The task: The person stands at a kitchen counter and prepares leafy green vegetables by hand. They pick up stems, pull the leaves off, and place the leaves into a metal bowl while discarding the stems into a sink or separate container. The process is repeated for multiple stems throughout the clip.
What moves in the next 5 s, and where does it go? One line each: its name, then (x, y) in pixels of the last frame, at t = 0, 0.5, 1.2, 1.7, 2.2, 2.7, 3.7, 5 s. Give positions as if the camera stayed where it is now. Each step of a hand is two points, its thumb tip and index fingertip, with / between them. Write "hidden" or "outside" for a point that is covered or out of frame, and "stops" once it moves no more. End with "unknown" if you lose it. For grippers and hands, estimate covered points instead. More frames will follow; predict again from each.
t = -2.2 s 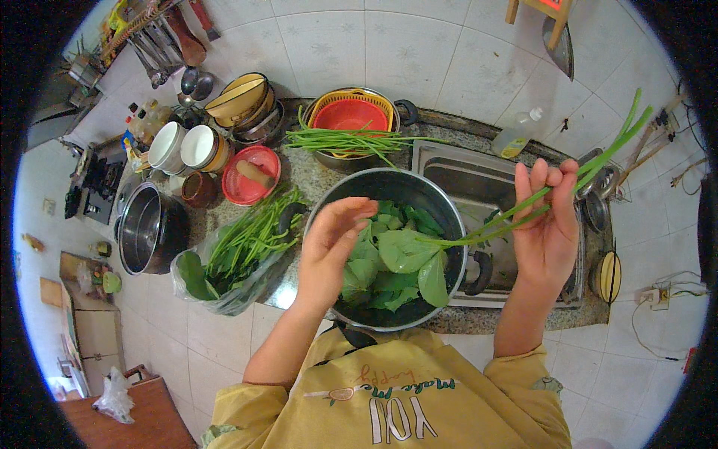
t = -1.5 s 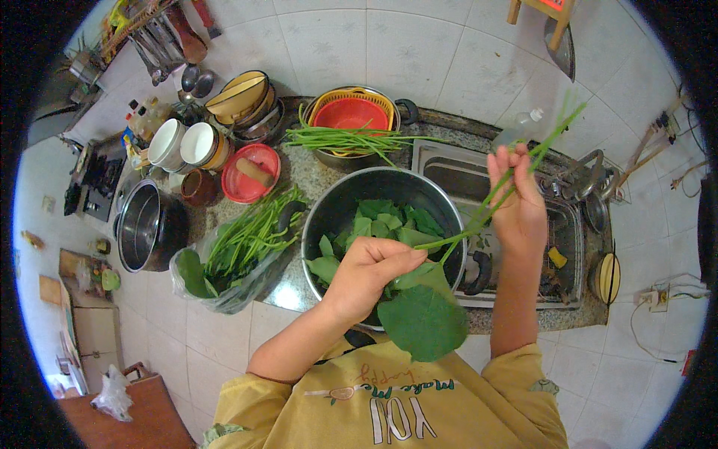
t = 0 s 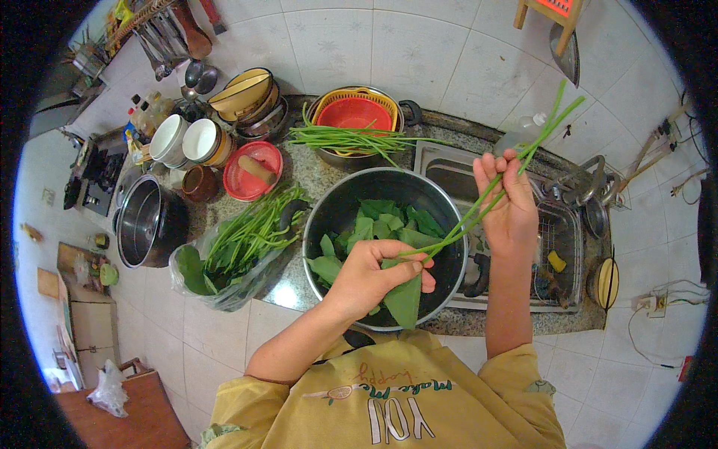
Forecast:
leafy green stems: (494, 191) (492, 182) (345, 119) (343, 135) hidden hidden hidden hidden
bare green stems: hidden hidden hidden hidden hidden (245, 217) (358, 215) (335, 241)
left hand: (421, 267)/(428, 266) (398, 246)/(410, 244) (304, 262)/(323, 249) (279, 283)/(298, 270) (242, 249)/(239, 240) (230, 240)/(230, 235) (278, 256)/(321, 260) (330, 262)/(327, 217)
right hand: (518, 165)/(506, 153) (514, 158)/(502, 147) (368, 129)/(365, 119) (359, 144)/(354, 126) (357, 189)/(353, 180) (379, 202)/(373, 195) (370, 192)/(361, 200) (335, 242)/(328, 235)

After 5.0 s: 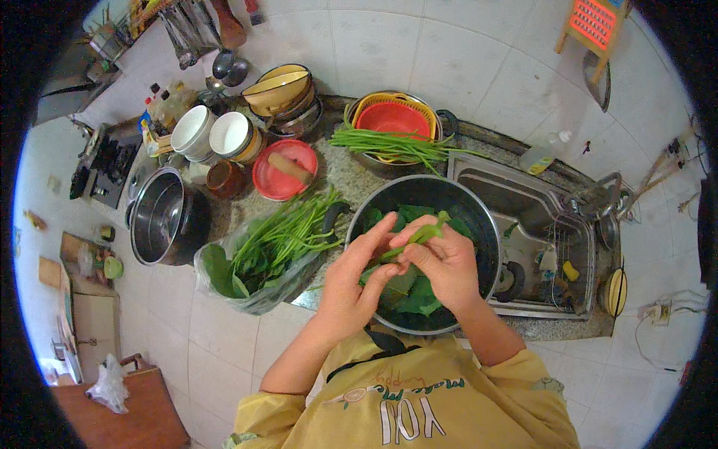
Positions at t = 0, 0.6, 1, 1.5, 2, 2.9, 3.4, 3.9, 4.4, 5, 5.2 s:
bare green stems: (402, 247) (361, 272) (373, 270) (407, 275) (416, 275) (401, 278) (397, 266) (377, 285) (374, 299) (343, 294) (334, 288)
left hand: (393, 268)/(395, 223) (372, 279)/(403, 246) (425, 269)/(426, 257) (427, 288)/(435, 278) (434, 288)/(435, 291) (438, 272)/(444, 255) (437, 268)/(437, 256) (430, 299)/(428, 291) (437, 326)/(444, 314) (421, 310)/(420, 300) (415, 307)/(417, 295)
right hand: (403, 249)/(396, 241) (458, 250)/(459, 234) (458, 259)/(455, 249) (453, 272)/(442, 276) (449, 284)/(443, 275) (445, 272)/(455, 271) (456, 282)/(461, 278) (448, 298)/(453, 291) (464, 296)/(460, 306) (442, 294)/(444, 288) (439, 293)/(442, 299)

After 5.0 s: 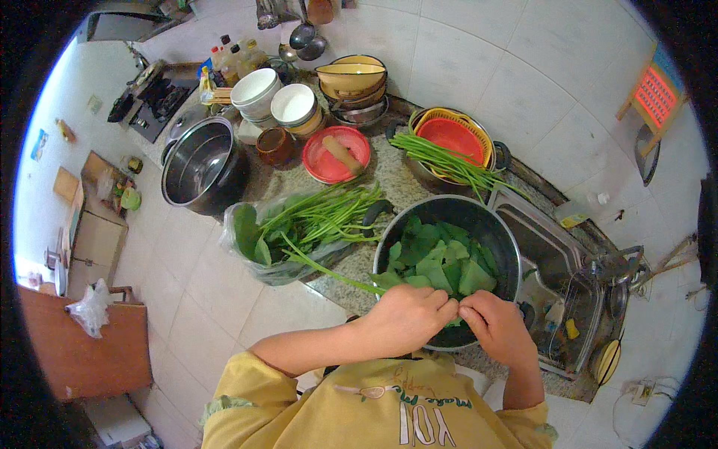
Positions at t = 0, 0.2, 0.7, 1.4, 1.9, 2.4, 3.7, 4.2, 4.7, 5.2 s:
bare green stems: (370, 287) (362, 280) (380, 285) (368, 291) (436, 267) (461, 192) (431, 149) hidden hidden hidden
green stems with large leaves: hidden hidden hidden hidden hidden hidden hidden (310, 202) (299, 198) (324, 227)
left hand: (439, 323)/(441, 313) (434, 319)/(439, 308) (435, 333)/(439, 331) (426, 339)/(457, 316) (465, 297)/(481, 282) (378, 225)/(377, 200) (320, 273)/(324, 272) (303, 212)/(300, 208) (281, 214)/(281, 206) (299, 234)/(307, 224)
right hand: (463, 313)/(465, 307) (460, 311)/(459, 318) (457, 334)/(458, 332) (571, 281)/(564, 281) (551, 280)/(555, 262) (487, 232)/(487, 208) (440, 166)/(444, 151) (427, 270)/(426, 258) (430, 281)/(426, 275) (384, 265)/(385, 238)

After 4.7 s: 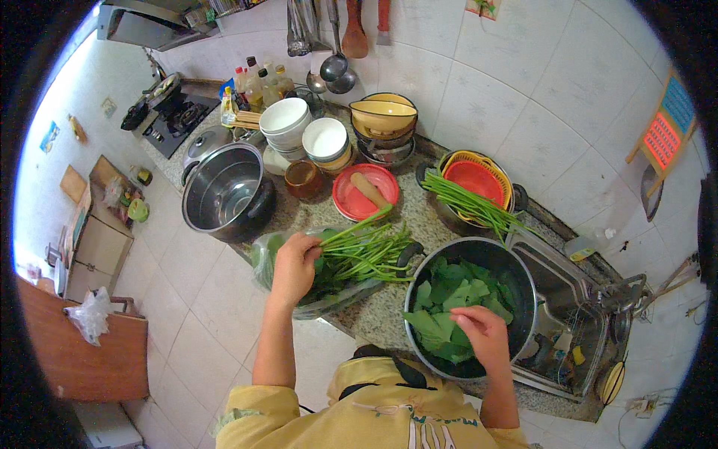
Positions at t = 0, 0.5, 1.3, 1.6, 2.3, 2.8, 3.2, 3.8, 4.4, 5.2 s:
green stems with large leaves: (334, 237) (364, 269) (441, 273) (492, 281) (562, 309) (560, 328) (569, 326) (556, 321) (554, 320) (548, 314)
left hand: (316, 252)/(316, 244) (338, 274)/(348, 266) (367, 280)/(373, 269) (421, 296)/(427, 282) (484, 325)/(508, 296) (492, 313)/(496, 316) (498, 322)/(514, 312) (517, 295)/(515, 310) (512, 293)/(513, 309) (520, 320)/(518, 308)
right hand: (460, 319)/(456, 313) (419, 306)/(419, 280) (496, 270)/(486, 266) (586, 277)/(566, 265) (614, 309)/(607, 309) (571, 318)/(563, 319) (575, 312)/(570, 315) (564, 306)/(555, 309) (562, 301)/(551, 305) (552, 299)/(542, 304)

